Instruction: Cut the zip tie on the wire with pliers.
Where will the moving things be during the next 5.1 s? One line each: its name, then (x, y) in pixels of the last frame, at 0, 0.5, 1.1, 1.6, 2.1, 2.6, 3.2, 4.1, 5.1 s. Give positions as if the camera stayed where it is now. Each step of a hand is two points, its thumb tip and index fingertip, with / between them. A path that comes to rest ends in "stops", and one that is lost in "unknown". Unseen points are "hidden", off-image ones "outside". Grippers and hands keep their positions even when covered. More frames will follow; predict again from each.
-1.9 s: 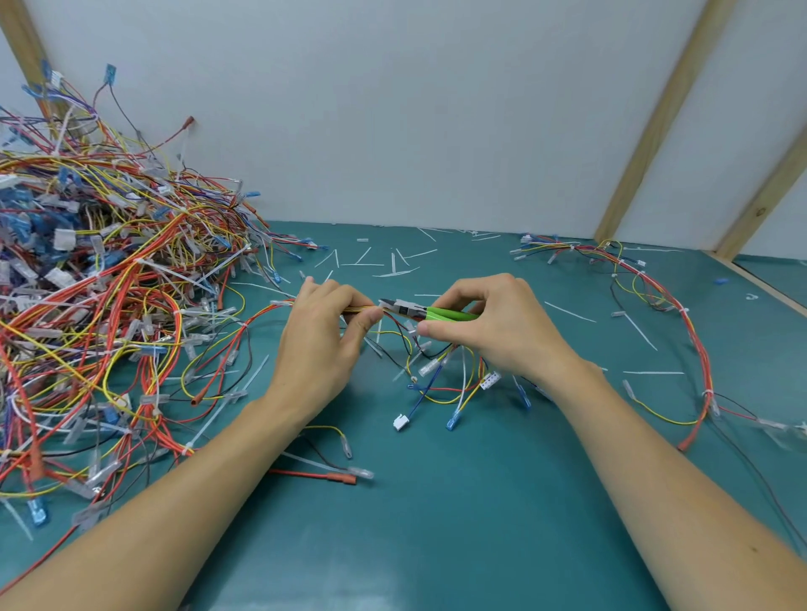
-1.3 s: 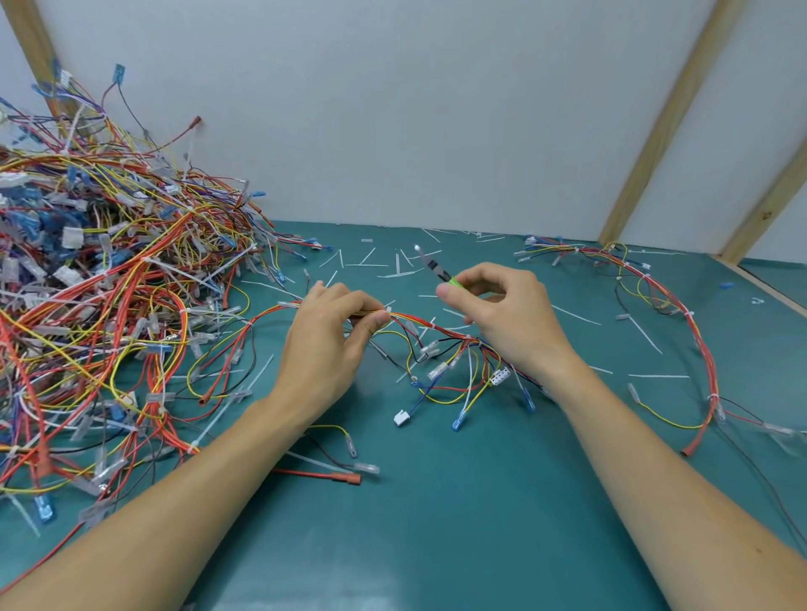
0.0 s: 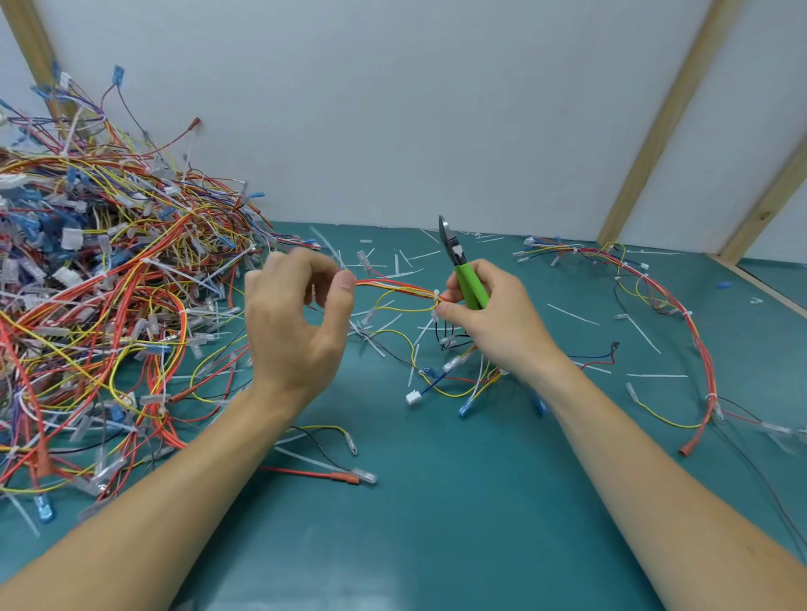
green-handled cutting pliers: (465, 275) (469, 277) (453, 301) (442, 305) (455, 275) (438, 294) (433, 309) (434, 303) (429, 301)
red and yellow wire harness: (403, 289) (403, 285) (384, 295) (404, 318) (408, 281) (390, 299) (382, 320) stops
left hand: (341, 269)/(337, 288) (348, 285)/(348, 282) (365, 294)/(364, 310) (398, 315)/(400, 313) (400, 306)/(409, 323) (382, 292)/(391, 301) (365, 302)/(362, 316) (370, 299)/(366, 315) (364, 297)/(361, 310)
right hand: (437, 307)/(449, 291) (442, 312)/(451, 296) (429, 294)/(450, 309) (415, 323)/(426, 317) (424, 294)/(426, 298) (424, 277)/(429, 311) (428, 317)/(429, 311) (427, 312)/(428, 303) (421, 312)/(421, 295)

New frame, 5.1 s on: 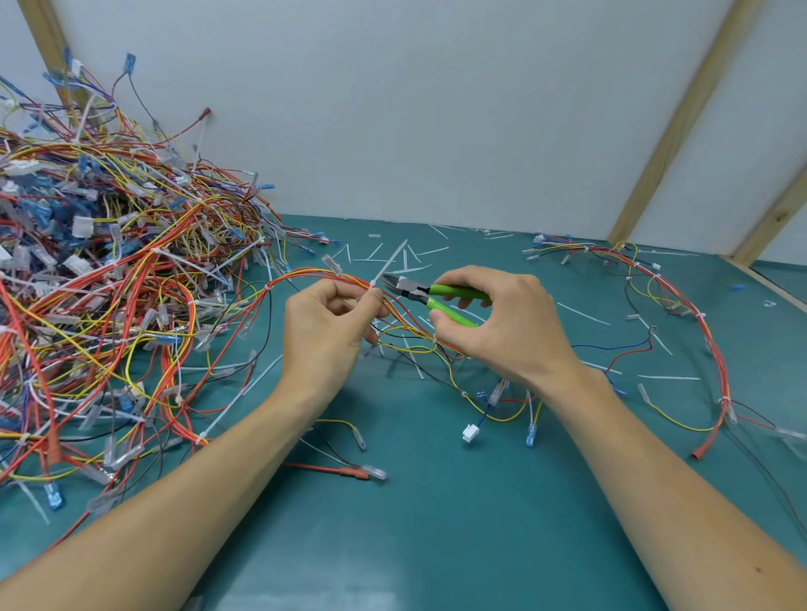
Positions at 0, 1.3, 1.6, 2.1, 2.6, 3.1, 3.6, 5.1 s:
green-handled cutting pliers: (441, 297) (451, 284) (438, 294) (487, 276) (490, 286) (494, 286) (476, 270) (456, 305)
red and yellow wire harness: (395, 312) (396, 307) (402, 294) (445, 271) (447, 291) (455, 292) (447, 310) (456, 348)
left hand: (375, 292)/(371, 305) (377, 288)/(374, 303) (406, 300)/(399, 310) (317, 256)/(332, 253) (341, 307)/(330, 259) (359, 295)/(368, 332) (396, 299)/(391, 300) (386, 299)/(388, 327)
right hand: (433, 308)/(433, 291) (442, 285)/(440, 289) (401, 318)/(428, 301) (456, 295)/(481, 280) (457, 321)/(477, 296) (471, 310)/(476, 298) (446, 285)/(454, 277) (434, 322)/(444, 306)

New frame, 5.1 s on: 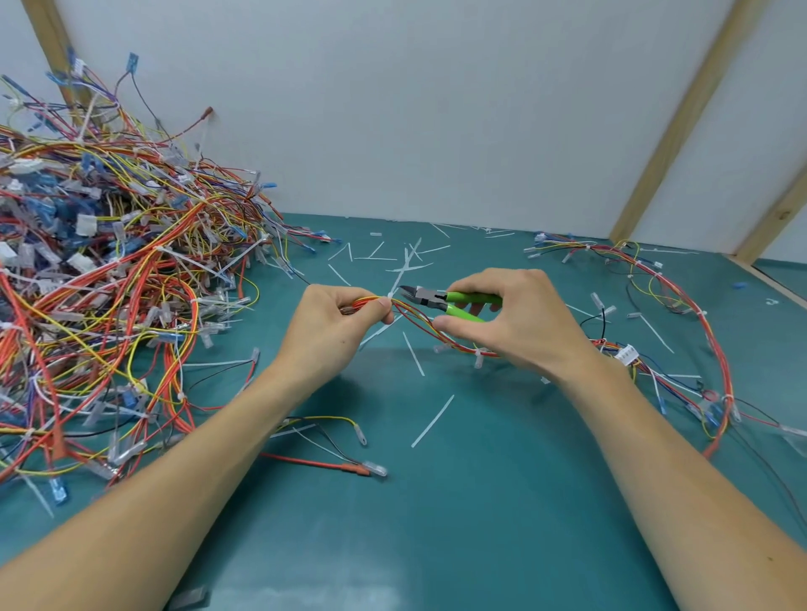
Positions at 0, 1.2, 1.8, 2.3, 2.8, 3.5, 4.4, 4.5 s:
green-handled cutting pliers: (456, 302) (453, 310) (454, 308) (459, 296) (464, 283) (495, 273) (398, 384) (394, 381)
red and yellow wire harness: (456, 345) (462, 355) (465, 355) (465, 348) (468, 340) (493, 343) (477, 323) (480, 323)
left hand: (386, 297)/(389, 324) (393, 307)/(393, 327) (392, 306)/(393, 329) (390, 299)/(389, 322) (381, 277)/(403, 305) (331, 272)/(320, 241) (329, 260)/(325, 283) (330, 256)/(327, 279)
right hand: (434, 319)/(445, 303) (432, 318)/(443, 312) (434, 316)/(442, 306) (434, 303)/(458, 313) (428, 306)/(450, 296) (456, 291)/(478, 281) (387, 405)/(399, 379) (378, 405)/(391, 374)

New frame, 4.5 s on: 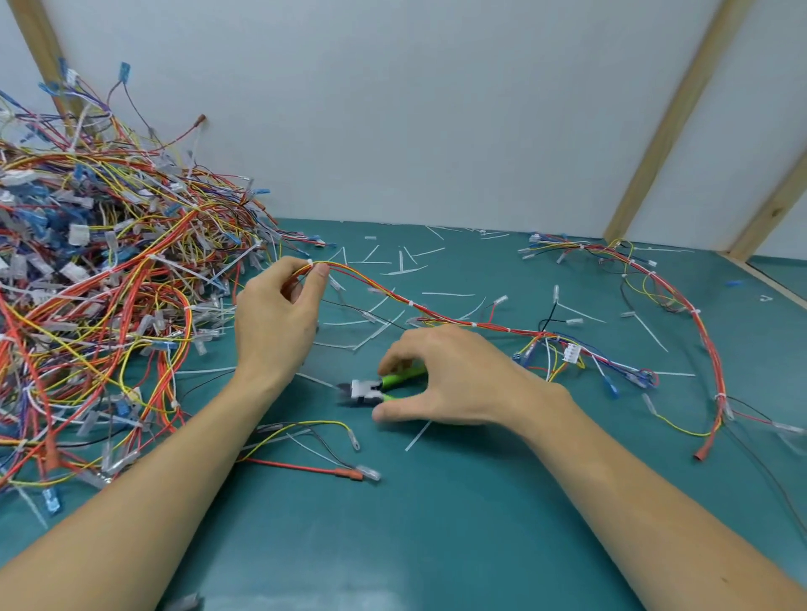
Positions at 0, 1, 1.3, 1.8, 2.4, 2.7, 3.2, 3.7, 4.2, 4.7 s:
green-handled cutting pliers: (386, 385) (404, 397) stops
red and yellow wire harness: (473, 325) (455, 297) (448, 324) (421, 324) (410, 337) (412, 368) (408, 356) (382, 366) (406, 318) (402, 331)
left hand: (322, 261)/(320, 284) (314, 289)/(338, 269) (344, 315)/(379, 325) (399, 328)/(400, 327) (408, 309)/(401, 321) (375, 311)/(414, 318) (369, 280)/(398, 282) (400, 315)/(419, 322) (402, 312)/(418, 318) (347, 282)/(365, 275)
right hand: (371, 409)/(385, 377) (523, 257)/(492, 238) (473, 270)/(447, 265) (453, 276)/(443, 278) (430, 300)/(412, 310) (416, 330)/(404, 356) (421, 341)/(421, 367) (465, 241)/(430, 269) (443, 271)/(427, 266) (458, 260)/(439, 249)

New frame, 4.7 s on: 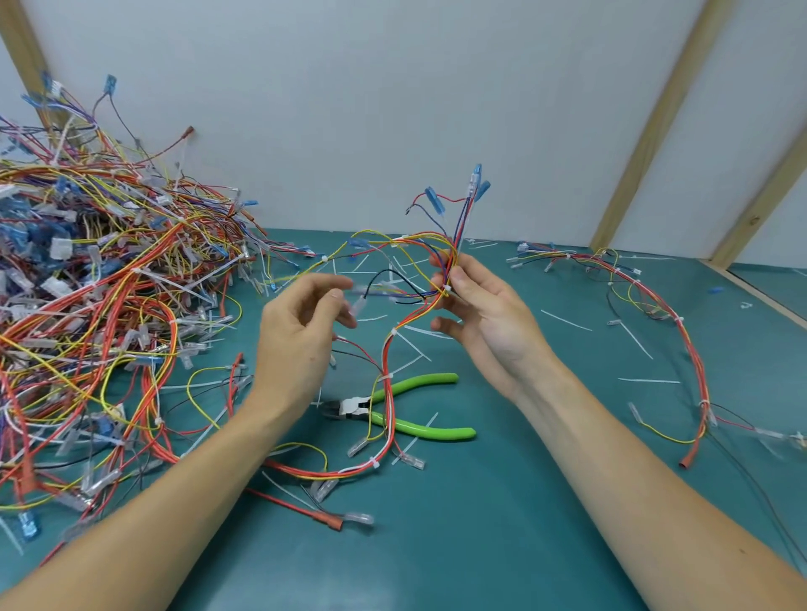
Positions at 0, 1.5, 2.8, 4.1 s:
red and yellow wire harness: (391, 343) (459, 349) (439, 308) (373, 190)
left hand: (335, 294)/(353, 288) (311, 299)/(356, 294) (423, 275)/(372, 218) outside/(306, 40)
right hand: (445, 272)/(426, 262) (507, 276)/(505, 264) (511, 249)/(500, 248) (346, 386)/(328, 381)

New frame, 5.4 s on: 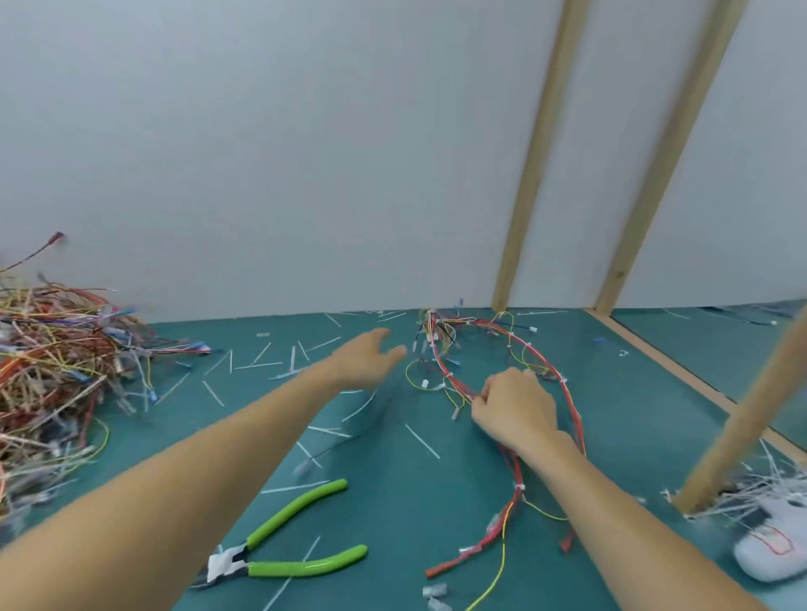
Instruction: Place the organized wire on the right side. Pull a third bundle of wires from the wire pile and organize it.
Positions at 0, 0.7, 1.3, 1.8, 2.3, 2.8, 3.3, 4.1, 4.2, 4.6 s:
red and yellow wire harness: (485, 409) (520, 412) (541, 392) (492, 375) stops
red and yellow wire harness: hidden hidden hidden hidden outside outside (96, 407) (23, 350) (1, 321) outside
left hand: (405, 348)/(389, 332) (289, 432)/(292, 421) (283, 435)/(293, 425) (191, 431)/(208, 423) outside (106, 344)/(111, 316) (74, 431)/(63, 406) outside outside (76, 362)/(97, 379)
right hand: (480, 395)/(487, 400) (501, 332)/(500, 323) (485, 376)/(507, 383) (263, 491)/(281, 476) (248, 423)/(266, 456) (140, 325)/(103, 384) (109, 369)/(88, 379) (204, 353)/(198, 361) (166, 336)/(149, 370) outside

